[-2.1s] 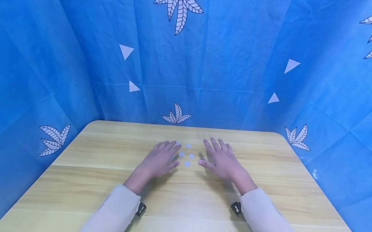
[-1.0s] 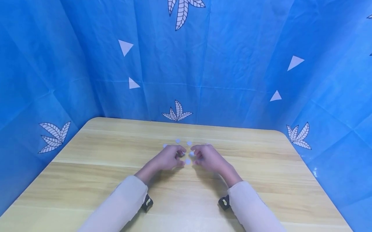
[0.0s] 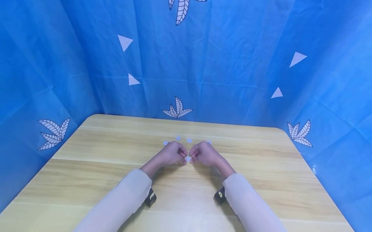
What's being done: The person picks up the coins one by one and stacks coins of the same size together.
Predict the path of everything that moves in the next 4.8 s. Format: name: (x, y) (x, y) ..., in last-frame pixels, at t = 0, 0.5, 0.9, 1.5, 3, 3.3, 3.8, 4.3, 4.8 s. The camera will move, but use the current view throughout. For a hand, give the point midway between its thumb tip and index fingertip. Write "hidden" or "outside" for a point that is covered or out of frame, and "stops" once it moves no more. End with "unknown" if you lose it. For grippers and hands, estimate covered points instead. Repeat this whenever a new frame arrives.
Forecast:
large silver coin: (188, 159) (188, 158) (188, 159) (188, 159) (190, 165) (190, 167) (191, 169) (192, 171) (194, 174)
left hand: (184, 160) (184, 161) (184, 161) (184, 162) (186, 167) (186, 169) (187, 171) (188, 174) (189, 176)
right hand: (188, 160) (188, 160) (188, 160) (188, 161) (191, 167) (191, 168) (192, 171) (192, 174) (194, 176)

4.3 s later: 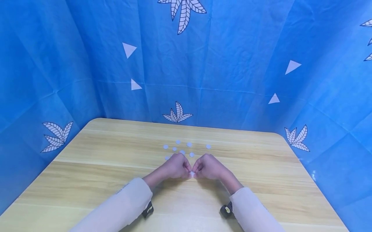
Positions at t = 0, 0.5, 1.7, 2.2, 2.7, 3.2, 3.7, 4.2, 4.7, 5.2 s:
large silver coin: (192, 174) (194, 177) (202, 178) (207, 179) stops
left hand: (188, 177) (189, 179) (198, 181) (203, 181) (203, 181) (201, 176) (192, 163) (182, 153) stops
right hand: (192, 176) (193, 178) (203, 180) (207, 180) stops

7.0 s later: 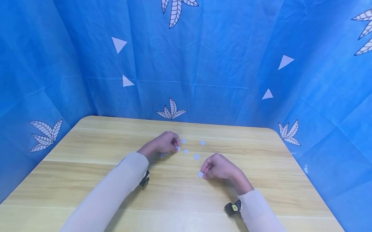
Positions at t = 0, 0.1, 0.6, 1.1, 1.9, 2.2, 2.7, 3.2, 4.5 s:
large silver coin: (178, 149) (178, 148) (180, 147) (182, 147) (185, 157) (186, 161) (186, 168) (189, 172) (198, 173)
left hand: (176, 149) (176, 149) (177, 146) (178, 147) (181, 156) (182, 160) (183, 167) (186, 171) (194, 173)

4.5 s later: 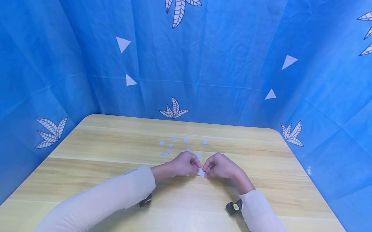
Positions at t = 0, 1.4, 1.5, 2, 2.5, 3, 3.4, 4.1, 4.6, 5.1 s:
right hand: (202, 175) (202, 175) (203, 175) (202, 175) (202, 176) (201, 176) (202, 175) (202, 175) (204, 170) (202, 160)

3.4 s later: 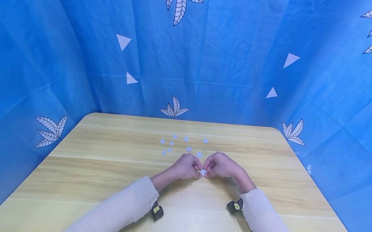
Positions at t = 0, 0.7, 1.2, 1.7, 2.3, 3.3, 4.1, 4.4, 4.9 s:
right hand: (203, 175) (203, 175) (205, 169) (203, 159) (198, 156) (197, 156) (197, 154) stops

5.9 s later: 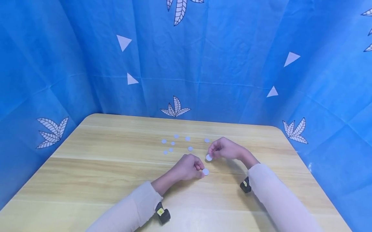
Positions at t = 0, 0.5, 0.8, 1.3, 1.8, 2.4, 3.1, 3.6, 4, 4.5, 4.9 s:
large silver coin: (209, 158) (211, 163) (212, 166) (209, 171) (207, 171) stops
right hand: (208, 156) (211, 162) (211, 165) (209, 169) (207, 171) (206, 171) (206, 175) stops

